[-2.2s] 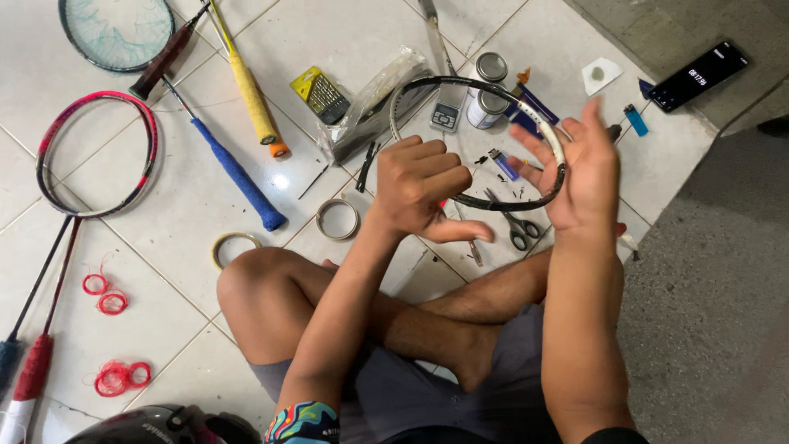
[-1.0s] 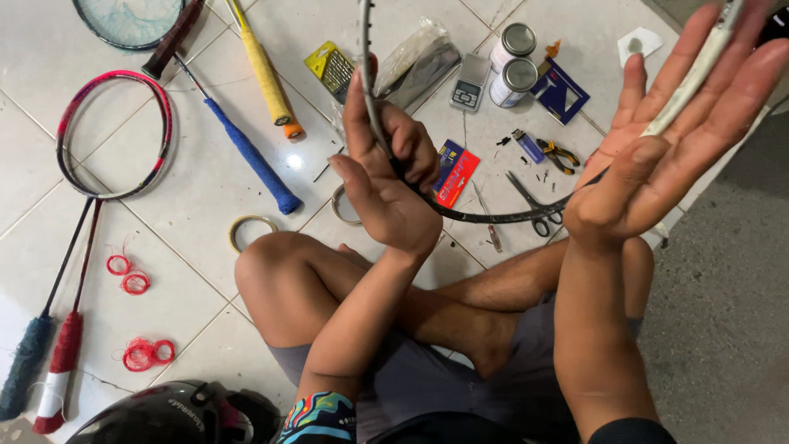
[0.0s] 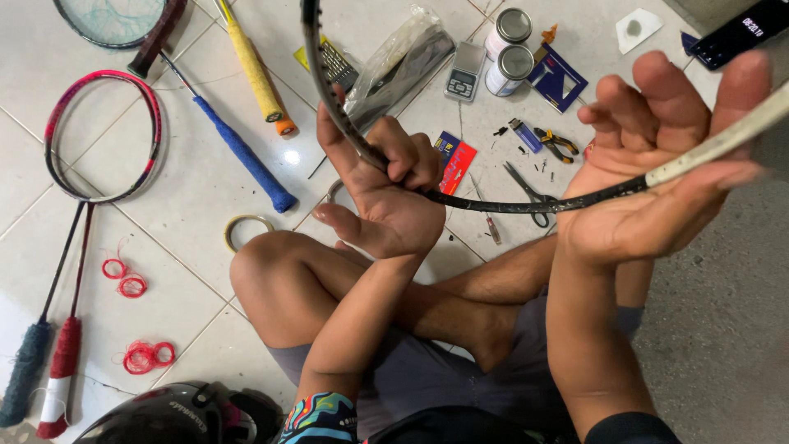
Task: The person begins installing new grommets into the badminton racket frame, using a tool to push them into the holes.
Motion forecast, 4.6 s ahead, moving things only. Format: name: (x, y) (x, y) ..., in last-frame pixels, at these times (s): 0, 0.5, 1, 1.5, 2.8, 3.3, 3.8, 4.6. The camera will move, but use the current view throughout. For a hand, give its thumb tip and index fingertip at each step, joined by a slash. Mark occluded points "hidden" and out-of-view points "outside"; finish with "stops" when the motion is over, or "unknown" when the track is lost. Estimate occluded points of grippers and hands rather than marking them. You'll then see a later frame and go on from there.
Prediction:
black and white racket head frame: (549, 68) (477, 76) (471, 89) (461, 96) (441, 85) (436, 82) (435, 83) (435, 75)
thin metal awl tool: (486, 212) (486, 212) (486, 212) (486, 212) (486, 212) (466, 192) (456, 191) (454, 187)
left hand: (318, 215)/(336, 94) (381, 93)/(343, 67) (378, 76)/(363, 79) (371, 77)/(366, 85) (354, 103)/(376, 95) (341, 104)/(371, 89) stops
right hand: (749, 177)/(749, 64) (692, 97)/(664, 6) (652, 81)/(601, 9) (624, 62)/(569, 14) (466, 208)/(491, 199) (463, 196)/(467, 193) (458, 192)/(454, 186) (461, 191)/(457, 191)

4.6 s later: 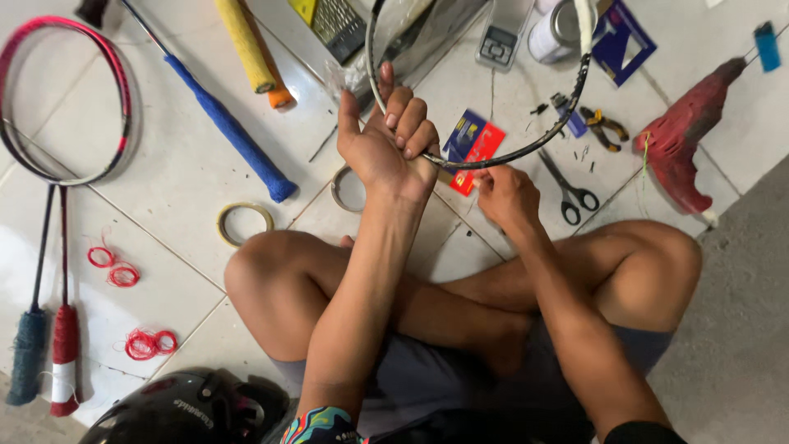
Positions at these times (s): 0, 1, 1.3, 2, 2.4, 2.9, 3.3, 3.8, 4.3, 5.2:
black and white racket head frame: (477, 62) (504, 2) (502, 9) (508, 18) (511, 16) (509, 17) (511, 15) (512, 13) outside (496, 8)
thin metal awl tool: (478, 179) (619, 242) (585, 233) (563, 228) (562, 224) (558, 225) (567, 222) (567, 219) (511, 175) (490, 177)
left hand: (348, 89)/(387, 71) (282, 91)/(348, 12) (286, 107)/(351, 31) (295, 110)/(359, 36) (293, 111)/(359, 37) (294, 113)/(356, 39) (296, 115)/(355, 33) (300, 117)/(356, 32) (313, 86)/(371, 41) (331, 83)/(377, 55)
right hand: (486, 182)/(481, 180) (614, 236)/(625, 236) (578, 224)/(589, 223) (558, 212)/(563, 213) (558, 210)/(564, 207) (555, 211)/(563, 208) (564, 203)/(571, 204) (561, 203)/(568, 202) (513, 176)/(510, 172) (491, 179)/(487, 174)

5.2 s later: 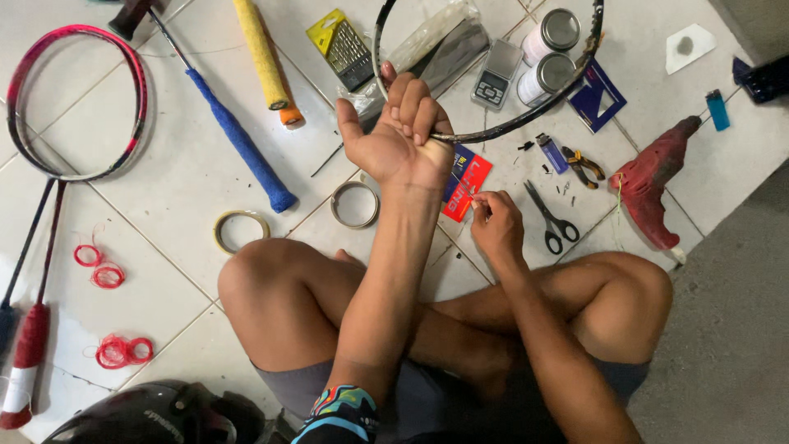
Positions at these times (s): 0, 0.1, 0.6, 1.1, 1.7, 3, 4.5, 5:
black and white racket head frame: (488, 47) (489, 47) (482, 47) (478, 53) (485, 56) (473, 58) (480, 53) (477, 52)
thin metal awl tool: (477, 201) (477, 202) (480, 204) (555, 199) (543, 189) (554, 188) (525, 189) (525, 182)
left hand: (341, 98)/(385, 75) (341, 97)/(385, 76) (330, 92)/(386, 54) (342, 86)/(398, 58) (355, 87)/(413, 59) (356, 86)/(409, 72) (353, 89)/(403, 76) (352, 88)/(402, 72)
right hand: (477, 204)/(474, 199) (477, 204)/(474, 199) (476, 210)/(471, 204) (566, 212)/(566, 205) (553, 195)/(550, 186) (564, 194)/(558, 188) (531, 192)/(531, 186) (535, 193)/(533, 186)

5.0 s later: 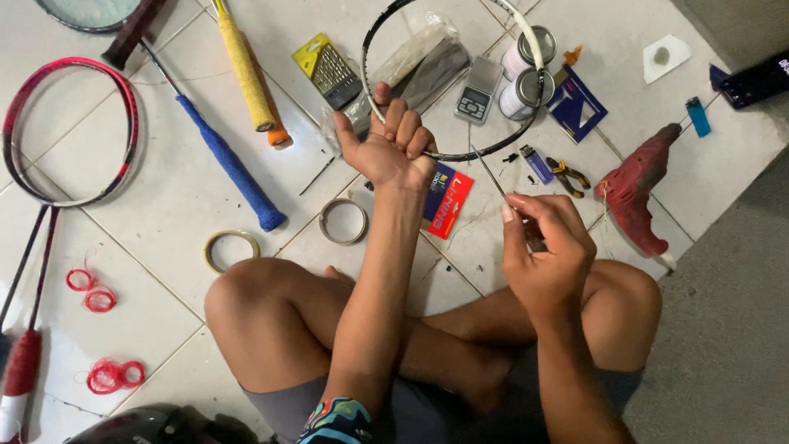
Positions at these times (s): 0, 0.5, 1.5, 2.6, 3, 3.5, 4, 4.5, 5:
black and white racket head frame: (454, 72) (454, 71) (456, 67) (457, 67) (458, 67) (457, 66) (446, 60) (474, 65) (319, 72)
thin metal awl tool: (503, 195) (502, 198) (501, 189) (502, 188) (503, 189) (497, 199) (560, 168) (600, 69) (489, 175)
left hand: (335, 109)/(382, 93) (335, 110)/(383, 93) (329, 121)/(370, 88) (327, 118)/(371, 94) (328, 119)/(371, 94) (330, 121)/(368, 97) (324, 138)/(367, 121) (392, 183)/(331, 111) (306, 166)/(302, 122)
right hand: (513, 205)/(511, 198) (508, 207)/(507, 197) (502, 186)/(502, 185) (501, 187)/(507, 186) (509, 192)/(508, 186) (502, 205)/(497, 200) (533, 177)/(541, 156) (520, 88)/(499, 92) (494, 186)/(499, 173)

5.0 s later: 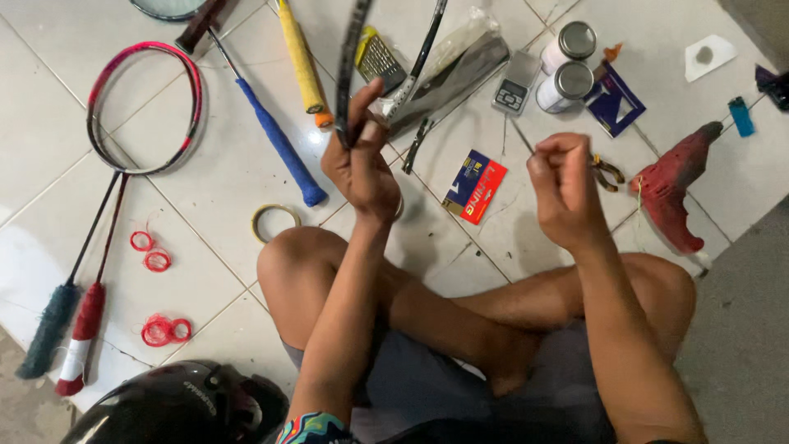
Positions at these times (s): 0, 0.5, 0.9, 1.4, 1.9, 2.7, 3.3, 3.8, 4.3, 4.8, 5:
black and white racket head frame: (392, 43) (420, 55) (421, 62) (433, 68) (448, 53) (453, 37) stops
thin metal awl tool: (533, 150) (503, 198) (500, 199) (496, 203) (513, 137) (460, 108) (459, 127) (463, 125) (469, 116) (469, 125) (473, 111)
left hand: (372, 128)/(372, 89) (409, 109)/(411, 79) (410, 105)/(409, 80) (444, 115)/(419, 82) (443, 118)/(427, 81) (455, 127)/(438, 82) (460, 131)/(444, 88) stops
right hand: (536, 160)/(543, 149) (510, 207)/(501, 197) (508, 207)/(500, 201) (511, 214)/(497, 208) (527, 136)/(525, 135) (520, 108)/(471, 118) (488, 119)/(478, 140) (498, 117)/(480, 140) (527, 123)/(486, 123) (517, 139)/(483, 126) (518, 124)/(492, 118)

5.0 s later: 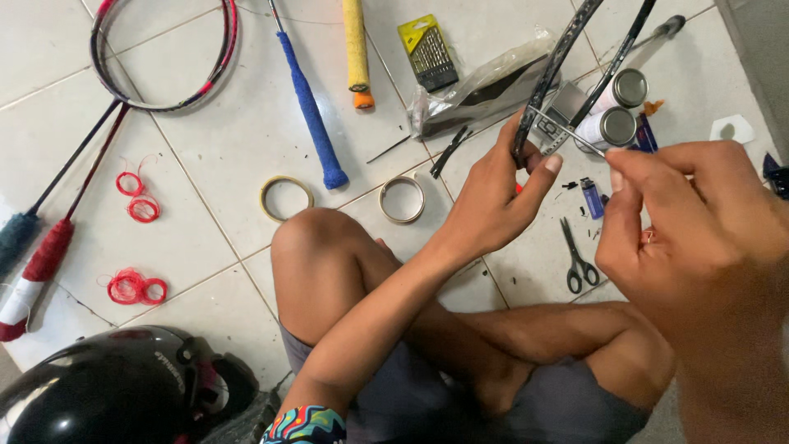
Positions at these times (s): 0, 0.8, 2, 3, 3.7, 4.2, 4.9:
black and white racket head frame: (583, 59) (583, 59) (581, 53) (569, 45) (562, 44) (521, 57) (537, 123)
thin metal awl tool: (589, 144) (571, 164) (583, 125) (538, 106) (528, 106) (518, 169) (637, 161)
left hand: (553, 160)/(538, 109) (553, 162)/(535, 107) (543, 154)/(525, 108) (524, 148)/(514, 89) (522, 145)/(510, 89) (526, 148)/(502, 97) (459, 91)/(510, 104)
right hand: (636, 171)/(612, 158) (623, 188)/(591, 171) (621, 122)/(610, 126) (563, 92)/(559, 95) (550, 93)/(549, 94) (547, 121)/(530, 136) (620, 146)/(627, 118)

